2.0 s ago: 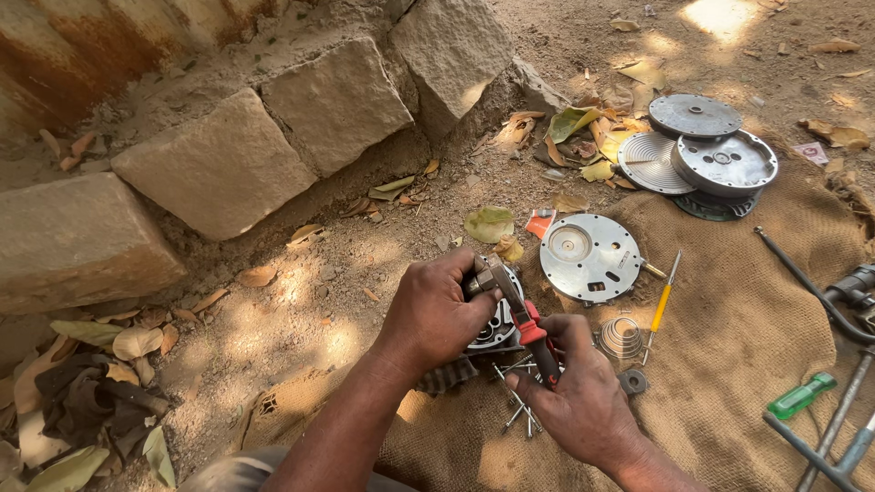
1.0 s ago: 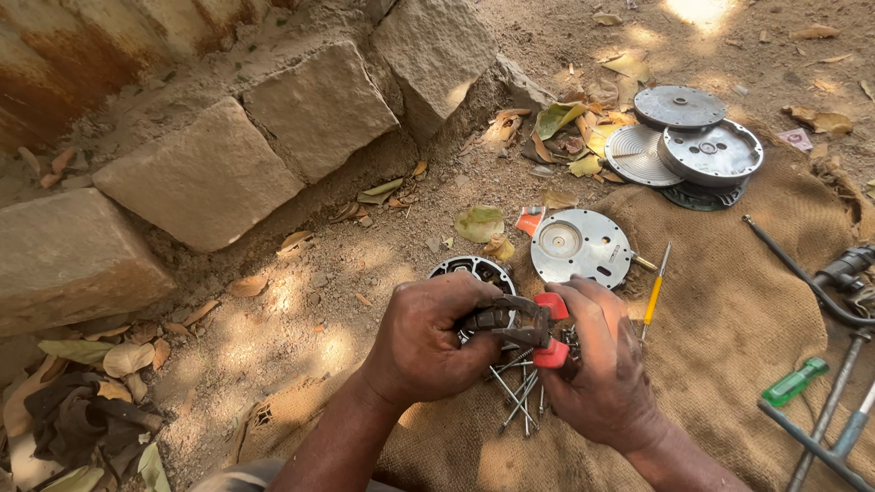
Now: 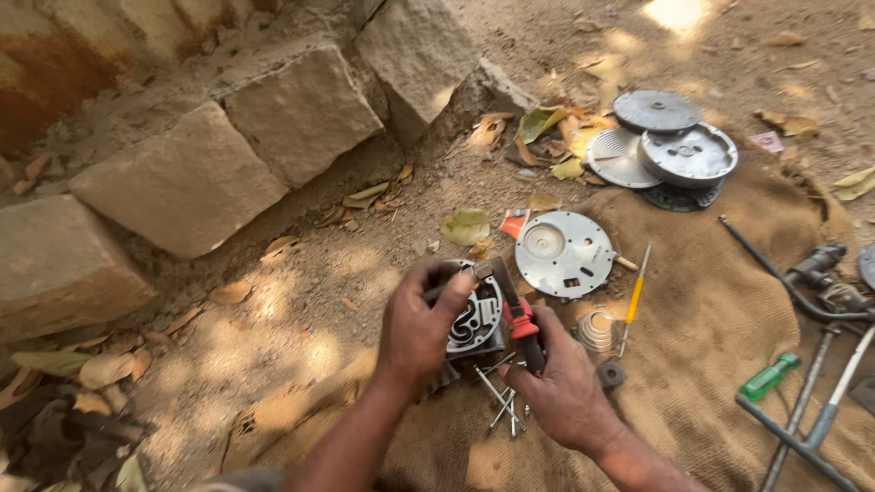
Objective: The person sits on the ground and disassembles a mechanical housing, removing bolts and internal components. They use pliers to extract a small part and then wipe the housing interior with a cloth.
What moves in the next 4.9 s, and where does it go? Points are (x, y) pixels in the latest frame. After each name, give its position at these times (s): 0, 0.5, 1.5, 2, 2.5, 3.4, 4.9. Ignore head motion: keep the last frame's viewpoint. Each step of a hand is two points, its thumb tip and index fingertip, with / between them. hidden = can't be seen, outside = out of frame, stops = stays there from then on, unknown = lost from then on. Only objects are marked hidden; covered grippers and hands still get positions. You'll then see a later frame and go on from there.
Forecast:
red-handled pliers: (518, 316) (521, 305) (523, 311) (557, 286) (720, 275) (853, 392) (853, 392)
short bent metal pipe with nut: (437, 290) (444, 276) (438, 276) (448, 269) (473, 278) (522, 353) (506, 382)
small metal hex fitting: (483, 271) (490, 252) (482, 255) (485, 250) (531, 269) (587, 364) (582, 359)
left hand: (469, 275)/(461, 272) (430, 284)/(454, 307) (417, 273)/(447, 301) (435, 271)/(461, 297) (466, 280)/(481, 311) (479, 346)/(506, 348) (476, 422)/(489, 396)
right hand: (505, 370)/(514, 309) (507, 366)/(511, 311) (520, 353)/(531, 309) (540, 340)/(538, 307) (722, 328)/(753, 282) (597, 353)/(585, 363) (610, 386)/(594, 349)

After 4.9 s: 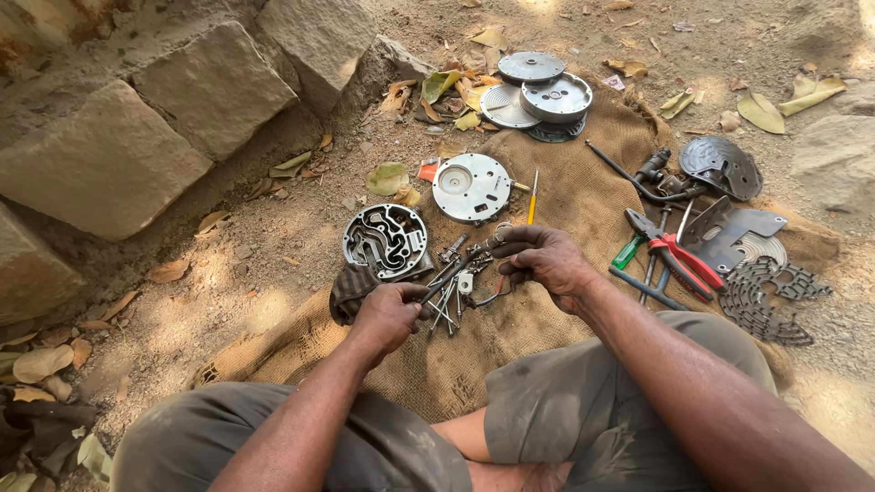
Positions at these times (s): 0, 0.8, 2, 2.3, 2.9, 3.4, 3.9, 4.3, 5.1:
short bent metal pipe with nut: (440, 280) (438, 280) (509, 244) (591, 202) (585, 219) stops
long bent black pipe: (628, 176) (628, 176) (628, 176) (628, 176) (624, 178) (592, 150) (468, 217) (478, 220) (484, 215)
small metal hex fitting: (494, 245) (481, 245) hidden hidden hidden hidden (470, 245) (466, 244) (458, 243)
left hand: (419, 309)/(428, 292) (419, 309)/(429, 293) (464, 292)/(469, 275) (457, 279)/(454, 269) (455, 277)/(449, 273) (459, 241)/(468, 240) (476, 257)/(479, 238) (475, 246)/(475, 253) (446, 234)/(457, 242)
right hand: (516, 259)/(502, 237) (501, 263)/(485, 237) (528, 201)/(527, 201) (582, 177)/(580, 186) (630, 189)/(637, 186) (595, 151)/(576, 162) (468, 222)/(452, 232) (474, 225)/(465, 237) (480, 219)/(469, 229)

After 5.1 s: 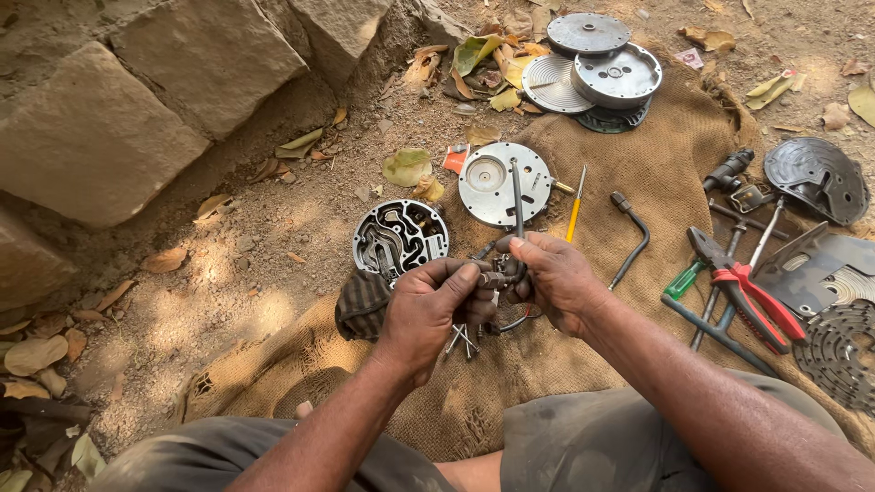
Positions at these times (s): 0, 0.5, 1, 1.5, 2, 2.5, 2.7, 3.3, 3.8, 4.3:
long bent black pipe: (520, 225) (535, 207) (534, 202) (554, 211) (560, 224) (561, 218) (535, 206) (542, 195) (559, 188) (554, 188)
small metal hex fitting: (487, 280) (453, 264) (449, 265) (451, 268) (449, 267) (452, 267) (453, 268) (481, 251) (498, 248) (502, 254)
left hand: (472, 269)/(484, 277) (456, 266)/(461, 255) (458, 271)/(456, 258) (463, 276)/(462, 260) (467, 276)/(463, 257) (469, 279)/(465, 260) (472, 278)/(468, 260) (345, 444)/(323, 426) (368, 450)/(368, 453) (359, 441)/(361, 443)
right hand: (515, 240)/(500, 249) (526, 230)/(512, 225) (512, 247)/(505, 222) (513, 253)/(505, 232) (516, 255)/(513, 242) (515, 253)/(510, 230) (518, 242)/(514, 224) (533, 221)/(529, 209) (549, 211)/(542, 203) (551, 213)/(541, 206)

